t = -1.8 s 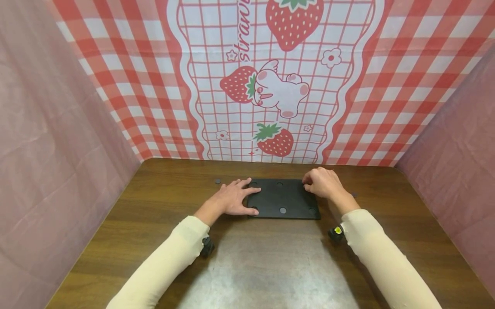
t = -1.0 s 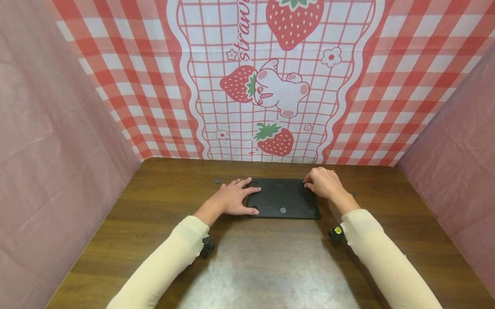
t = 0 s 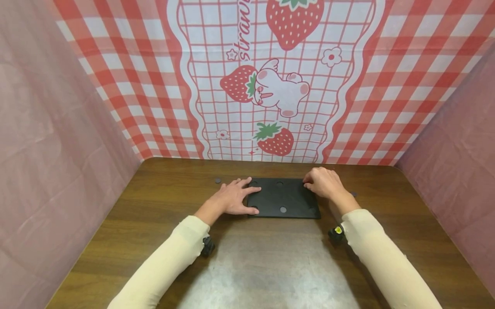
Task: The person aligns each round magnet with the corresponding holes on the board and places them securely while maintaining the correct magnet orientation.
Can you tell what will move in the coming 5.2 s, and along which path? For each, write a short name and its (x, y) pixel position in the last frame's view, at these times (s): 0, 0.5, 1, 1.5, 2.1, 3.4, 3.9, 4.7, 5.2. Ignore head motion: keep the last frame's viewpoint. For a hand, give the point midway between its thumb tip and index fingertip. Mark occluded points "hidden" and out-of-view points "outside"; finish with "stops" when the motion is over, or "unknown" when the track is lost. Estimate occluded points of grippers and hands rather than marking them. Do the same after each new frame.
right hand: (308, 184) (309, 183) (311, 182) (314, 183) (321, 184) (333, 185) (342, 185) (348, 186) (352, 190)

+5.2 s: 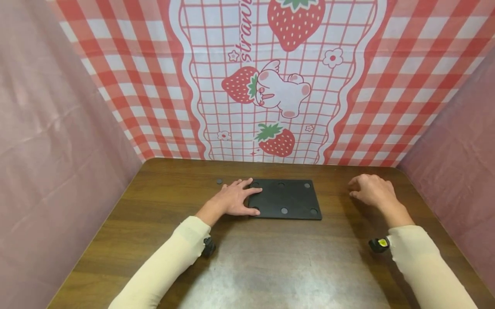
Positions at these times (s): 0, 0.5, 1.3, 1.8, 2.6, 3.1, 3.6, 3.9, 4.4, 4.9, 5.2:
round gray magnet: hidden hidden (354, 195) (354, 195) (353, 195) (352, 195) (351, 193) (347, 194) (342, 195) (337, 196) (334, 197)
right hand: (354, 190) (356, 194) (356, 195) (357, 196) (358, 197) (355, 196) (354, 194) (349, 194) (345, 196) (341, 198) (337, 199)

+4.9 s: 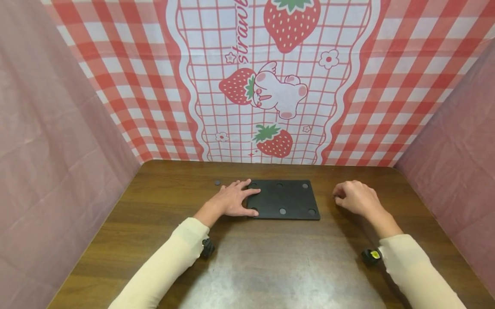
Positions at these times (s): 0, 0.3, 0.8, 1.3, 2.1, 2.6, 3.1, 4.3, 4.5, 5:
round gray magnet: (335, 197) (332, 198) (325, 200) (318, 200) (312, 204) (311, 209) (311, 210) hidden hidden (311, 212)
right hand: (339, 198) (335, 199) (328, 202) (322, 201) (314, 206) (315, 210) (314, 212) (312, 208) (312, 206) (311, 202)

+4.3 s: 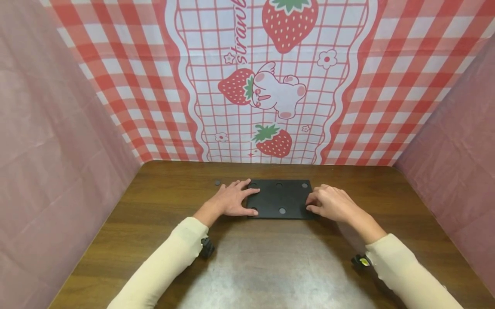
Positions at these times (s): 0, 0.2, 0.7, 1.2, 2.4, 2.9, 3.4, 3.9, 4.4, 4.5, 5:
left hand: (263, 200) (263, 200) (259, 200) (252, 201) (235, 205) (233, 206) (230, 206) stops
right hand: (311, 208) (311, 206) (311, 201) (308, 195) (307, 194) (305, 196) stops

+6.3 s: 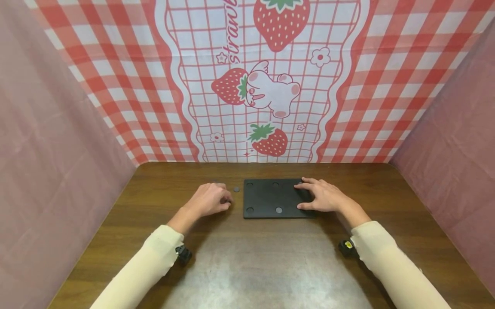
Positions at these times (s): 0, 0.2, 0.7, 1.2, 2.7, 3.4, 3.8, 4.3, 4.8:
round gray magnet: (229, 202) (231, 203) (239, 205) (247, 205) (250, 209) stops
left hand: (236, 203) (238, 203) (245, 205) (252, 205) (256, 212) (256, 208) (254, 203) (251, 196) (248, 191)

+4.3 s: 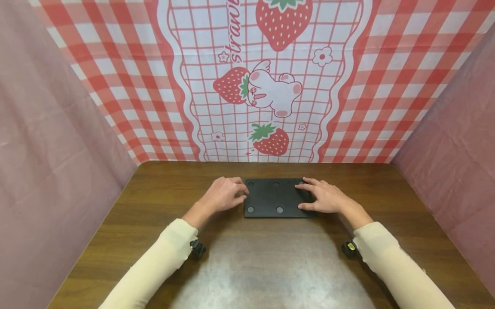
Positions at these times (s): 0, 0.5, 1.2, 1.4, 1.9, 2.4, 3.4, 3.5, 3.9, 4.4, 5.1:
left hand: (252, 195) (249, 191) (248, 188) (246, 188) (247, 188) (246, 189) (244, 190) (244, 190) (239, 191) (242, 191) (244, 189)

